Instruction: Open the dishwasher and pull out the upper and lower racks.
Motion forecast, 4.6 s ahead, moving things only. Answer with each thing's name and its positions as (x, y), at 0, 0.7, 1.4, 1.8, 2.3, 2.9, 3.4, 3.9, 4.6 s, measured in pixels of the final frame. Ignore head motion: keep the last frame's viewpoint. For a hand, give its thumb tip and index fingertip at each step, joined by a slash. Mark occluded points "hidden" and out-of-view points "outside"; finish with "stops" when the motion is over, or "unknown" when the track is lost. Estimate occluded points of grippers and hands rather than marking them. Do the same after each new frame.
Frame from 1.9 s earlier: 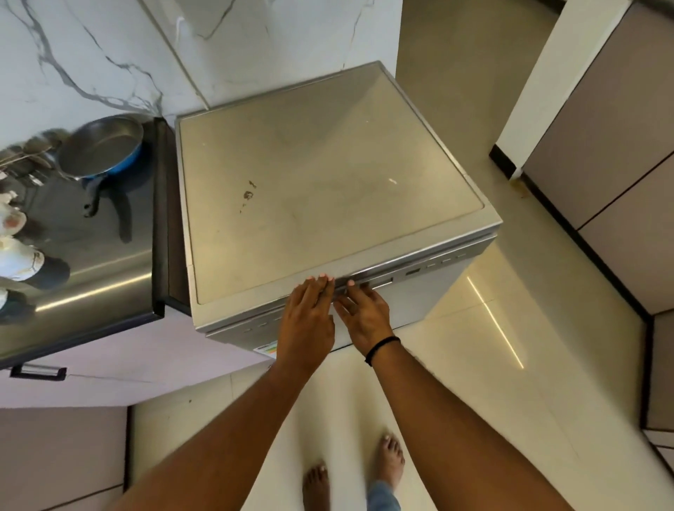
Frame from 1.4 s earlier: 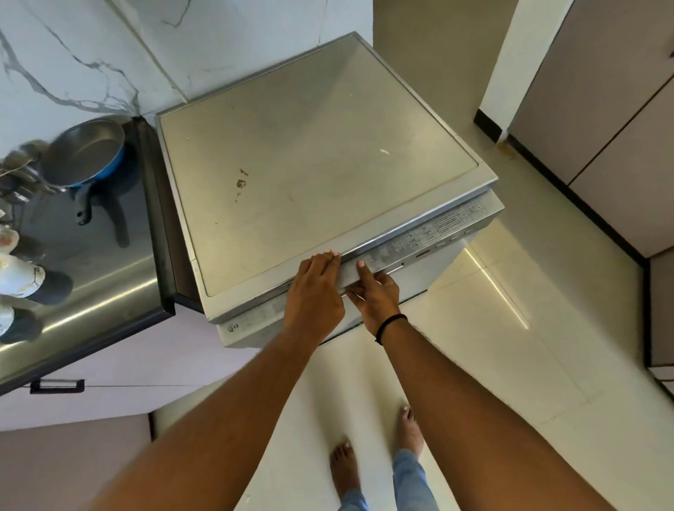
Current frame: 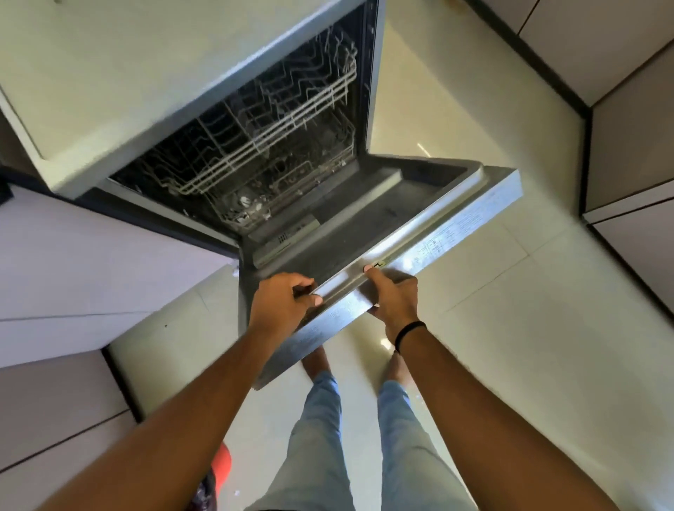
stainless steel dishwasher door: (353, 242) (367, 273) (372, 283) (370, 275) (368, 270) (361, 268) (359, 270) (366, 264) (366, 264)
left hand: (321, 298)/(312, 283) (361, 352)/(357, 353) (372, 366)/(380, 351) (376, 374)/(383, 352) (378, 373)/(379, 350) (380, 373)/(379, 353) (379, 377)/(382, 356) (378, 354)/(375, 334) (296, 228)/(293, 213)
right hand: (363, 265)/(376, 276) (401, 330)/(410, 330) (411, 347)/(427, 347) (414, 354)/(426, 325) (414, 353)/(424, 326) (412, 350)/(419, 327) (413, 350)/(417, 327) (400, 342)/(410, 325) (314, 207)/(324, 207)

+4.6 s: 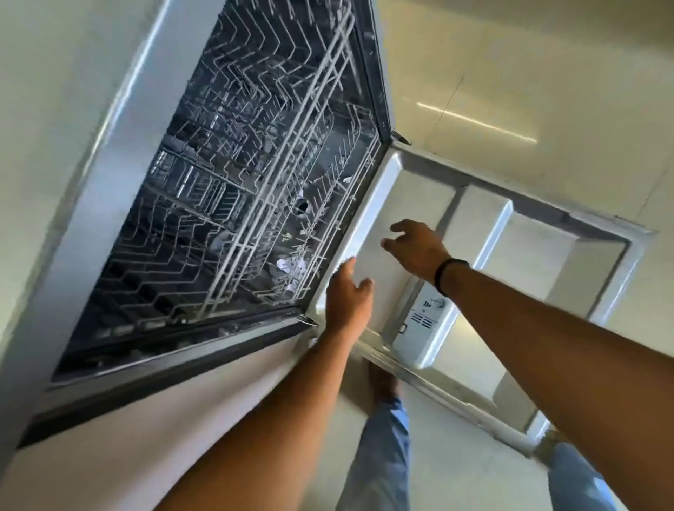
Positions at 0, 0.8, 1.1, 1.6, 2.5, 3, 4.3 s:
wire dishwasher rack with plate tines: (290, 205) (261, 208) (259, 205) (288, 207) (388, 240) (433, 260) (460, 273)
left hand: (369, 278)/(354, 259) (317, 277)/(318, 273) (306, 266)/(306, 272) (336, 286)/(338, 295) (446, 358)/(451, 369) (499, 396)/(496, 402) (491, 347)/(490, 326)
right hand: (382, 239)/(391, 231) (311, 224)/(310, 219) (308, 218)/(321, 214) (348, 237)/(345, 237) (476, 300)/(471, 302) (537, 332)/(530, 332) (540, 294)/(531, 290)

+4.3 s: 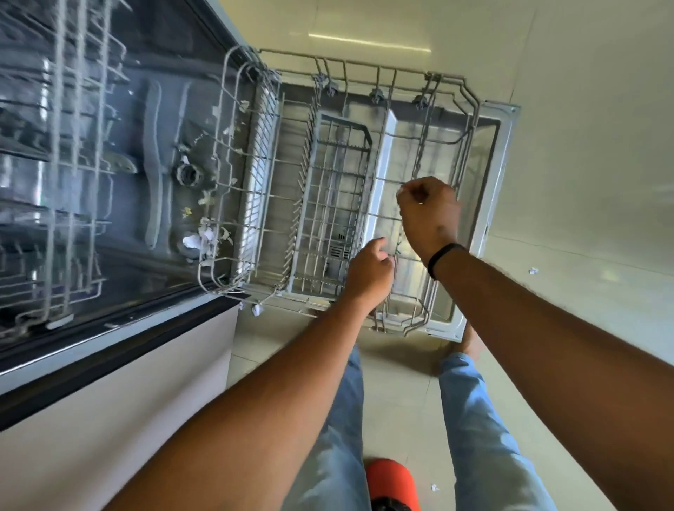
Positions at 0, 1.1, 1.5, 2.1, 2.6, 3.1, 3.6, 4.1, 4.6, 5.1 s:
wire dishwasher rack with cup shelves: (53, 169) (173, 141) (165, 152) (147, 152) (147, 148) (152, 161) (242, 170) (269, 175) (263, 173) (242, 209)
left hand: (385, 256)/(384, 237) (55, 202)/(67, 184) (90, 209)/(103, 185) (206, 230)/(214, 209) (256, 236)/(270, 225) (293, 245)/(298, 225) (434, 282)/(435, 261) (471, 289)/(473, 271) (480, 283)/(484, 278) (450, 392)/(460, 348)
right hand: (406, 190)/(400, 189) (61, 142)/(64, 144) (107, 147)/(105, 157) (235, 177)/(220, 182) (275, 179)/(260, 178) (302, 181)/(305, 183) (439, 198)/(464, 209) (487, 210)/(510, 221) (503, 229)/(517, 207) unknown

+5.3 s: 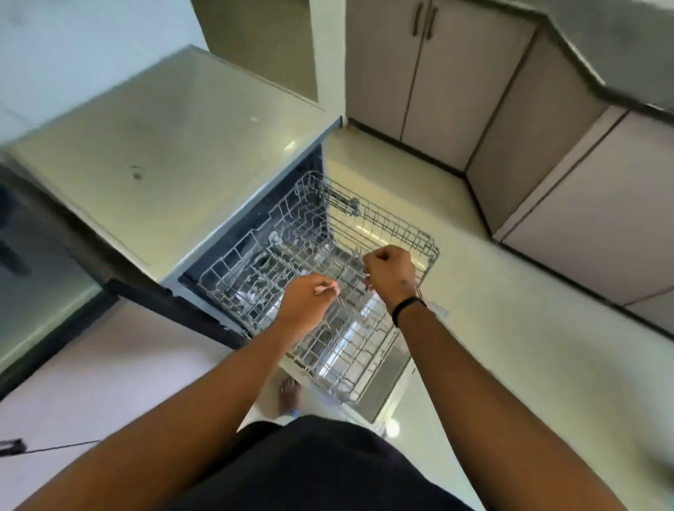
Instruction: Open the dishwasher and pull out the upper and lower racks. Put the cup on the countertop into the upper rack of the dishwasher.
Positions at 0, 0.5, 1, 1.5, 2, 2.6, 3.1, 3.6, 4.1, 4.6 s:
white cup with yellow branch pattern: hidden outside outside outside outside outside outside outside outside (112, 144)
left hand: (335, 286)/(336, 286) (264, 276)/(267, 271) (105, 298)/(108, 294) outside outside outside outside outside outside (72, 114)/(104, 128)
right hand: (369, 259)/(370, 269) (293, 254)/(290, 259) (137, 274)/(137, 281) outside outside outside outside outside outside (84, 120)/(117, 147)

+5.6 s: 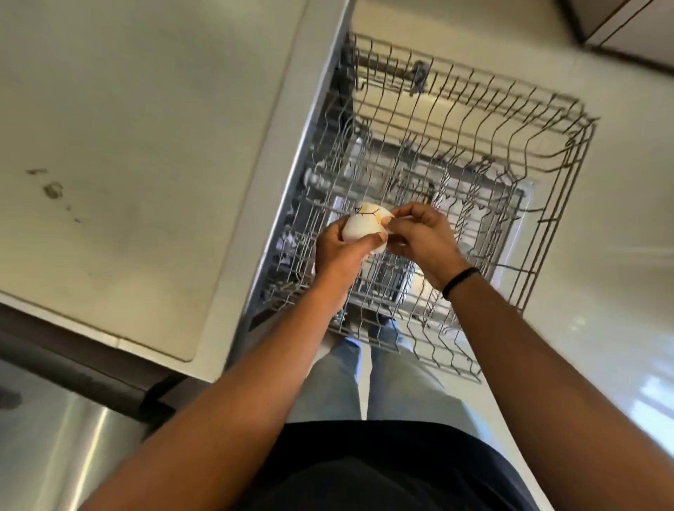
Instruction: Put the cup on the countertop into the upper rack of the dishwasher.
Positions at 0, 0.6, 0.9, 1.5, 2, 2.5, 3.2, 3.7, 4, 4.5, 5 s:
white cup with yellow branch pattern: (366, 227) (346, 186) (342, 180) (344, 176) (346, 176) (351, 181) stops
left hand: (386, 238)/(360, 220) (361, 197)/(335, 186) (353, 189)/(333, 179) (356, 187)/(327, 177) (359, 185)/(322, 177) (393, 227)/(331, 188) (4, 385)/outside outside outside outside outside
right hand: (383, 228)/(389, 221) (341, 180)/(363, 179) (334, 175)/(352, 185) (345, 166)/(352, 189) (352, 170)/(363, 198) (364, 142)/(371, 157) outside outside outside outside outside

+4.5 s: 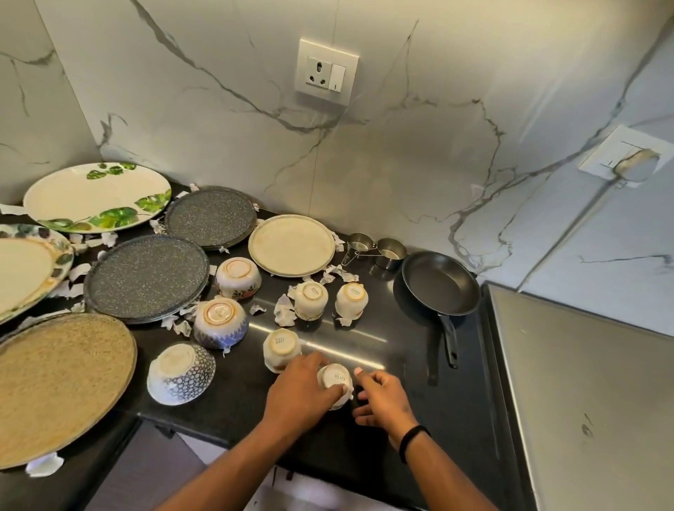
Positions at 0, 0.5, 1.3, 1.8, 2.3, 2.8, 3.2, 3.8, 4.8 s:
white cup with dark floral band: (335, 384) (334, 374) (452, 393) outside outside outside outside outside outside
left hand: (344, 383)/(330, 360) (352, 380)/(334, 366) (459, 425)/(449, 371) outside outside outside outside outside outside
right hand: (355, 368)/(353, 382) (346, 362)/(346, 379) (463, 401)/(473, 393) outside outside outside outside outside outside

